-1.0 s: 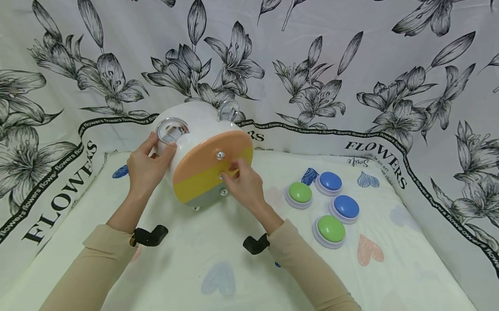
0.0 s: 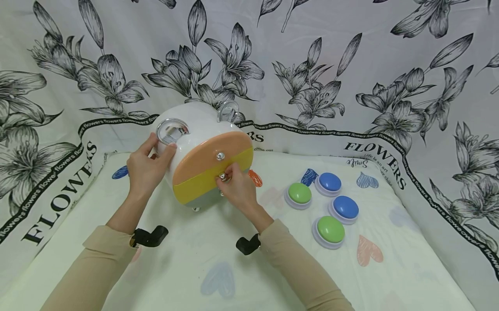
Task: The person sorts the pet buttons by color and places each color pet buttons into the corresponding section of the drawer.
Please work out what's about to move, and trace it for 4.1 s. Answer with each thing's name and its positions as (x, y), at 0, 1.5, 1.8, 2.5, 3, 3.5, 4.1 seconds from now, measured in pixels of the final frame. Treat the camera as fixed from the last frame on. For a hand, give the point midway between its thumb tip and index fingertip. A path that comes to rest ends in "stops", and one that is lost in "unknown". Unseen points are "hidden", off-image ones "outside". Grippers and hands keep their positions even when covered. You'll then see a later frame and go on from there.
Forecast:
yellow drawer: (211, 178) (222, 185) (224, 188) (227, 191) (227, 193) stops
right hand: (216, 178) (233, 197) (235, 200) (240, 207) (242, 211) (244, 215) (245, 216)

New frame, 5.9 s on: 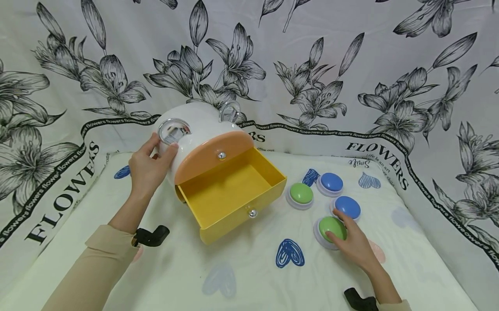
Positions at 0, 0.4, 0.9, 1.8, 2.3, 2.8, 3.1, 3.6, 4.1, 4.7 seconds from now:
green pet button: (331, 231) (331, 231) (331, 231) (325, 213) (320, 197) (314, 181) (302, 173) (277, 166) (251, 174) (227, 185)
right hand: (325, 222) (328, 228) (328, 230) (321, 210) (316, 195) (311, 180) (298, 173) (272, 166) (245, 173) (220, 185)

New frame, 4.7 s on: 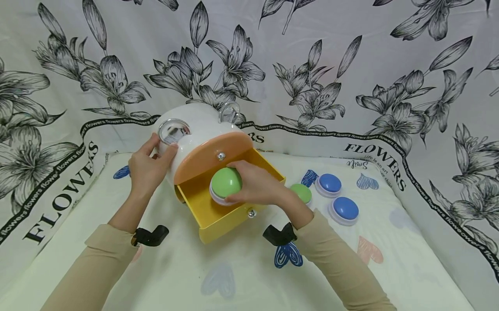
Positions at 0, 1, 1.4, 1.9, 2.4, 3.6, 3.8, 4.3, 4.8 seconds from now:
green pet button: (226, 185) (205, 196) (202, 198) (203, 199) (207, 199) stops
right hand: (220, 185) (199, 197) (197, 198) (197, 198) (200, 193) (286, 152) (292, 160) (295, 179) (296, 189)

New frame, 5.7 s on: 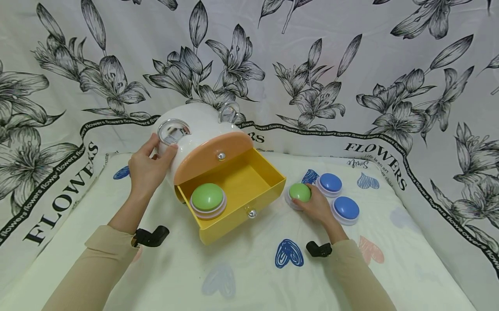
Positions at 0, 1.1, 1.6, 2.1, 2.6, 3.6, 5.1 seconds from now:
green pet button: (299, 194) (300, 168) (289, 154) (270, 154) (252, 163) (242, 177) (244, 180)
right hand: (296, 192) (296, 166) (284, 151) (264, 153) (246, 162) (235, 178) (236, 169)

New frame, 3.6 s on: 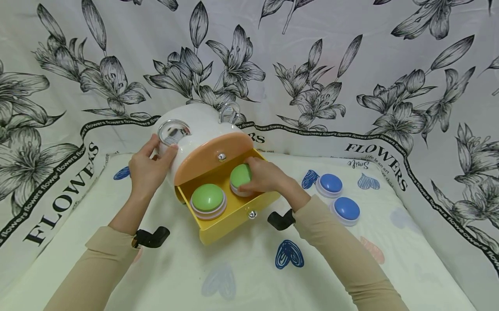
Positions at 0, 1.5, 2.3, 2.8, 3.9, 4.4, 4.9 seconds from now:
right hand: (235, 178) (237, 169) (255, 187) (257, 207) (245, 215) (245, 211) (237, 204)

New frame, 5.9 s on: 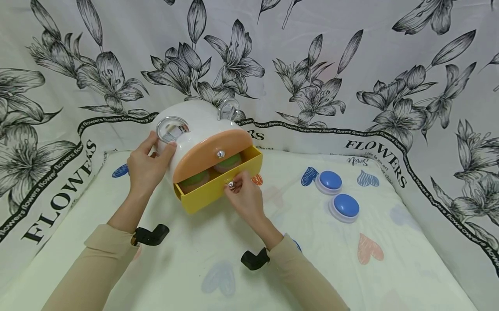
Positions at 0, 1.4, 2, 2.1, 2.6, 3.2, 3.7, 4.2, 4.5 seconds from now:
yellow drawer: (218, 184) (211, 177) stops
gray-green drawer: hidden (208, 196) (208, 196) (208, 196) (208, 196) (213, 193) (213, 193) (215, 194) (220, 192)
right hand: (224, 185) (215, 175) (215, 174) (215, 175) (219, 187) (216, 192) (217, 192) (219, 196) (224, 200)

